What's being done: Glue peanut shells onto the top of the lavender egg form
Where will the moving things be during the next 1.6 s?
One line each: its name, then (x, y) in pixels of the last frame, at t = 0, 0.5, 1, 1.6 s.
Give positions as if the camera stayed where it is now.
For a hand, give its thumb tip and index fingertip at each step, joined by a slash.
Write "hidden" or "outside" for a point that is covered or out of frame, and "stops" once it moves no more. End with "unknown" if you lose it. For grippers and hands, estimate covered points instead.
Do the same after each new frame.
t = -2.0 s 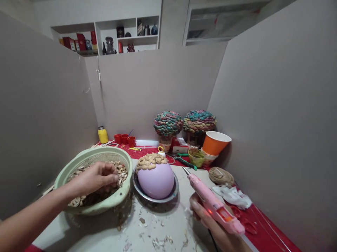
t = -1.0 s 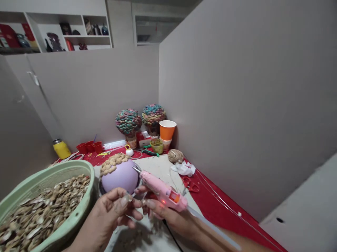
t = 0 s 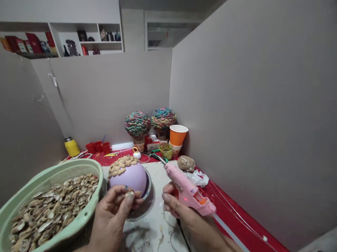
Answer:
pink hot glue gun: (188, 190) (177, 184) (171, 208) (171, 210)
peanut shell piece: (132, 194) (147, 207) (151, 212) (154, 214)
left hand: (135, 195)/(132, 193) (151, 209)/(146, 204) (156, 214)/(151, 213) (155, 217)/(153, 213)
right hand: (164, 193)/(164, 197) (160, 187)/(161, 189) (154, 212)/(157, 217) (155, 215)/(158, 217)

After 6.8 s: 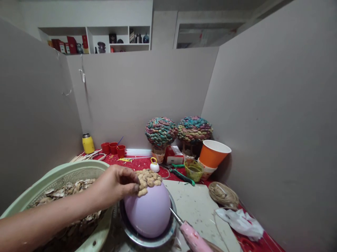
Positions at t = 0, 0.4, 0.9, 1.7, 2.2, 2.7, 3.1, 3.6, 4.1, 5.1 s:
peanut shell piece: (138, 188) (139, 189) (140, 187) outside outside outside outside outside outside outside
left hand: (140, 189)/(141, 192) (139, 189)/(142, 194) (144, 187)/(143, 189) outside outside outside outside outside outside outside

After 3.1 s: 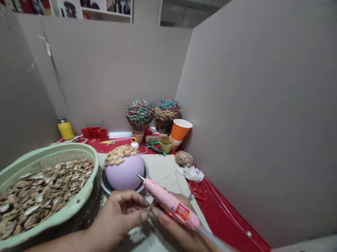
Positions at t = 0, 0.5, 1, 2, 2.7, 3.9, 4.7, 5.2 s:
pink hot glue gun: (171, 204) (171, 192) (173, 199) (173, 194) (176, 197) (179, 198) (173, 202) (174, 202)
peanut shell piece: (149, 209) (153, 211) (152, 211) (154, 216) (154, 213) (151, 210) (152, 214) (152, 214)
right hand: (152, 207)/(161, 217) (156, 204)/(155, 213) (154, 207)/(159, 220) (160, 207)/(154, 215) (159, 210)/(156, 217) (159, 205)/(158, 214) (155, 209)/(166, 226) (154, 207)/(167, 226)

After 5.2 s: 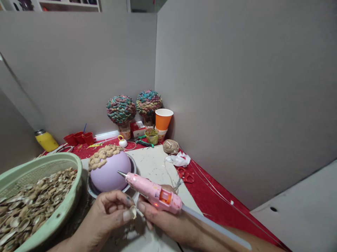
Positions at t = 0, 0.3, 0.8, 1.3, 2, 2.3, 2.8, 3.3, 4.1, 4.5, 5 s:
pink hot glue gun: (154, 194) (155, 192) (152, 199) (160, 197) (156, 203) (154, 189) (153, 193) (153, 192) (152, 192) (152, 195) (162, 203)
peanut shell piece: (133, 211) (131, 208) (134, 212) (131, 212) (133, 205) (136, 206) (134, 209) (135, 208) (135, 205) (134, 205) (121, 193)
left hand: (134, 214)/(132, 210) (132, 209)/(132, 207) (134, 213)/(131, 209) (134, 213)/(132, 210) (135, 212)/(132, 208) (135, 218)/(133, 208) (133, 213)/(129, 209) (134, 213)/(131, 208) (134, 212)/(132, 206) (134, 210)/(131, 205) (119, 195)/(116, 191)
right hand: (135, 204)/(149, 219) (135, 201)/(147, 216) (136, 208)/(147, 217) (137, 207)/(146, 218) (136, 208)/(141, 212) (135, 197)/(144, 213) (135, 199)/(142, 213) (134, 198)/(142, 211) (134, 200)/(143, 212) (134, 201)/(142, 213) (139, 209)/(146, 212)

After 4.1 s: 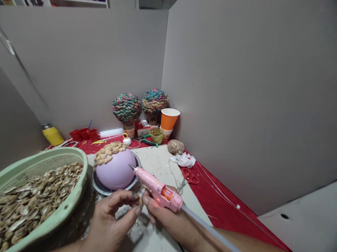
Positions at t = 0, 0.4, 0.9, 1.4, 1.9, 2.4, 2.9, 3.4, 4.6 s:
pink hot glue gun: (158, 190) (159, 193) (169, 201) (158, 209) stops
peanut shell piece: (141, 202) (140, 202) (128, 188) (119, 182) (118, 183) (119, 184) (119, 184) (119, 183) (117, 179)
left hand: (140, 208)/(138, 202) (140, 207)/(137, 201) (126, 191)/(123, 186) (121, 186)/(116, 181) (120, 187)/(116, 180) (120, 187)/(117, 182) (120, 190)/(116, 183) (119, 189)/(115, 182) (115, 183)/(112, 177)
right hand: (141, 196)/(148, 208) (141, 197)/(148, 209) (146, 205)/(152, 209) (137, 222)/(152, 215) (136, 224)/(148, 216) (141, 219)/(149, 216) (145, 208)/(155, 217) (145, 210)/(155, 218) (144, 210)/(158, 223)

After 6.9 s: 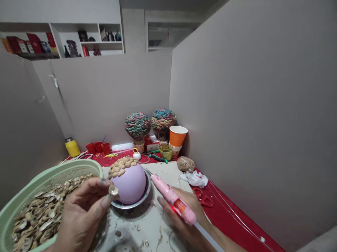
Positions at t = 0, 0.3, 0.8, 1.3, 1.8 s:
pink hot glue gun: (173, 199) (166, 186) (170, 193) stops
peanut shell piece: (113, 190) (93, 180) (111, 170) hidden hidden
left hand: (111, 194)/(105, 186) (91, 182)/(89, 176) (111, 172)/(114, 174) (118, 171)/(121, 175) (120, 170)/(123, 176)
right hand: (161, 198)/(167, 207) (170, 190)/(172, 191) (146, 165)/(144, 163) (130, 159)/(124, 159) (130, 162)/(124, 161)

